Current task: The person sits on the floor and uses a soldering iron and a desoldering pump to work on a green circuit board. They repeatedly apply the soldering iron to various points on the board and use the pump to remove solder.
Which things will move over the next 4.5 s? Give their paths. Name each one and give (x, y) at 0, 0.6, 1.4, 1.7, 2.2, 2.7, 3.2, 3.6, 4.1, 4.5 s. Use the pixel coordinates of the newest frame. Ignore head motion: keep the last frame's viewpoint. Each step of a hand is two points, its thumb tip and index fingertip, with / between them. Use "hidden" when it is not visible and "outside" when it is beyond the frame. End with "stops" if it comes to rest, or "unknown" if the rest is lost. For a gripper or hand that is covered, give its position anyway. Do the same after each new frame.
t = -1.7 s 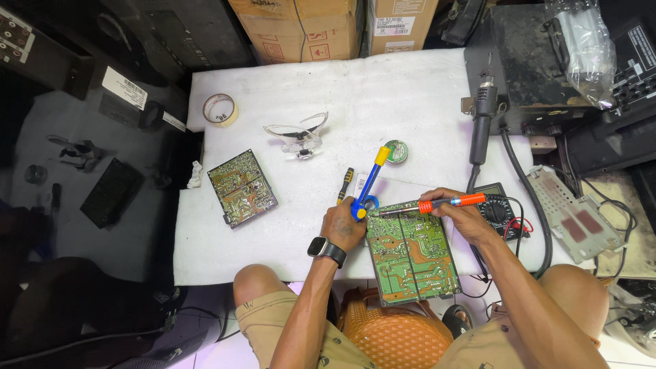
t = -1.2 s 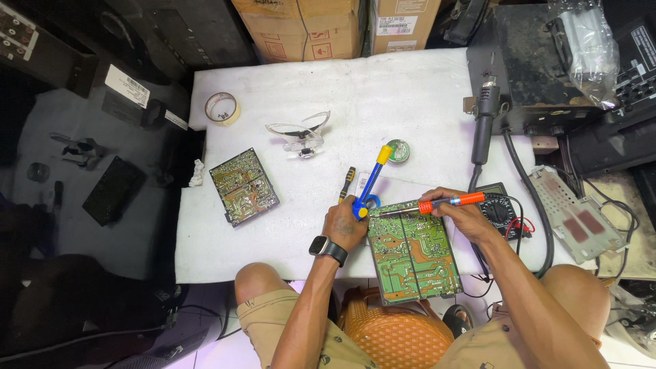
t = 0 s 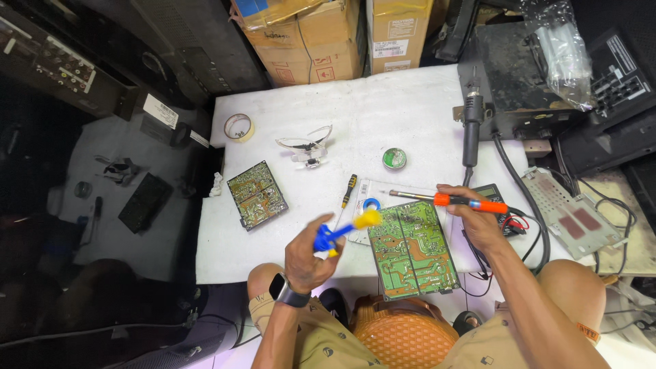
orange soldering iron: (443, 200) (444, 241) (429, 223) (425, 219) (424, 218) (422, 214) stops
blue and yellow desoldering pump: (330, 237) (401, 298) (297, 204) (302, 205) (312, 209) (313, 210) (313, 210) (314, 210) (309, 201) (323, 191)
left hand: (341, 242)/(331, 219) (401, 298)/(406, 291) (301, 209)/(302, 191) (307, 216)/(307, 194) (321, 220)/(318, 197) (324, 222)/(319, 199) (323, 221)/(319, 199) (324, 221)/(321, 198) (316, 211)/(312, 186) (334, 203)/(329, 180)
right hand: (447, 210)/(442, 193) (450, 259)/(449, 237) (432, 228)/(430, 213) (429, 224)/(427, 211) (427, 223)/(425, 211) (425, 219)/(423, 207) stops

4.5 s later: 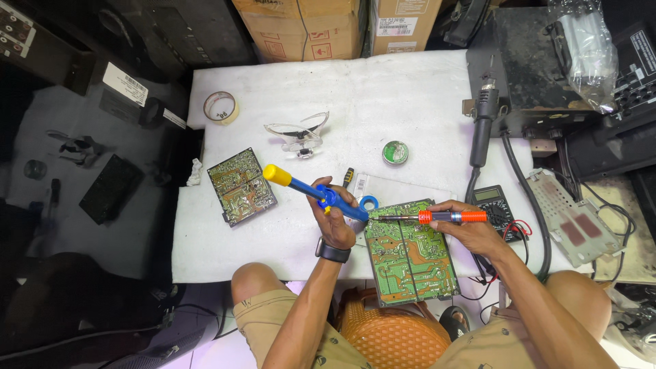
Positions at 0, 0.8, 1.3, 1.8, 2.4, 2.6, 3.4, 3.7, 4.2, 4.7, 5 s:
orange soldering iron: (425, 217) (467, 253) (451, 260) (452, 263) (473, 242) (493, 220) (452, 230) (483, 200) (438, 224) (414, 258) (399, 268)
blue and yellow desoldering pump: (322, 195) (325, 218) (350, 233) (350, 234) (352, 233) (398, 280) (427, 276) (362, 219) (342, 220) (306, 217) (301, 222)
left hand: (335, 210)/(329, 181) (351, 218)/(340, 212) (370, 237)/(361, 224) (370, 239)/(362, 225) (369, 242)/(362, 230) (392, 288)/(394, 275) (453, 284)/(458, 266) (390, 222)/(381, 213) (362, 220)/(360, 219) (316, 198)/(313, 208) (311, 204)/(309, 212)
right hand: (432, 226)/(430, 209) (467, 263)/(467, 245) (455, 270)/(458, 258) (454, 273)/(459, 261) (475, 252)/(482, 238) (498, 236)/(504, 215) (459, 245)/(459, 227) (492, 209)/(491, 194) (440, 227)/(444, 217) (411, 284)/(408, 270) (386, 297)/(394, 280)

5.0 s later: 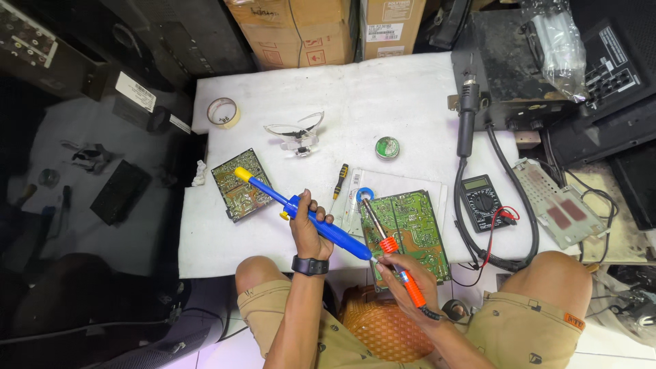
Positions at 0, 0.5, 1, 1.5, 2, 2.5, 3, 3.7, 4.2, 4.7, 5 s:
orange soldering iron: (390, 246) (389, 264) (440, 228) (431, 225) (426, 226) (424, 227) (424, 227) (418, 233) (414, 239) (412, 239) (414, 230)
blue and yellow desoldering pump: (298, 209) (289, 207) (344, 220) stops
left hand: (307, 192)/(306, 200) (304, 194)/(304, 195) (364, 223)/(357, 212) stops
right hand: (379, 273)/(385, 256) (389, 289)/(388, 274) (449, 233)/(448, 223) (439, 228)/(437, 219) (434, 229)/(432, 221) (431, 231)/(432, 222) (430, 231)/(430, 222) (424, 241)/(425, 230) (421, 248)/(422, 236) (415, 249)/(418, 239) (420, 237)/(421, 224)

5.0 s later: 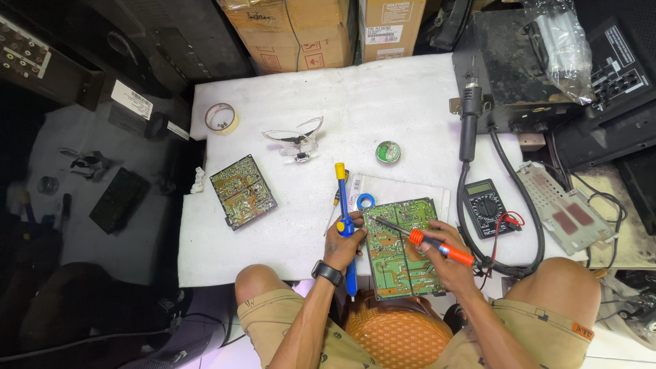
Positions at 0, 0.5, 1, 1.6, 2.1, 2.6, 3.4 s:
orange soldering iron: (417, 237) (423, 211) (423, 207) stops
right hand: (423, 244)/(423, 231) (432, 210)/(426, 203) (432, 207)/(425, 198) (430, 201)/(421, 192) stops

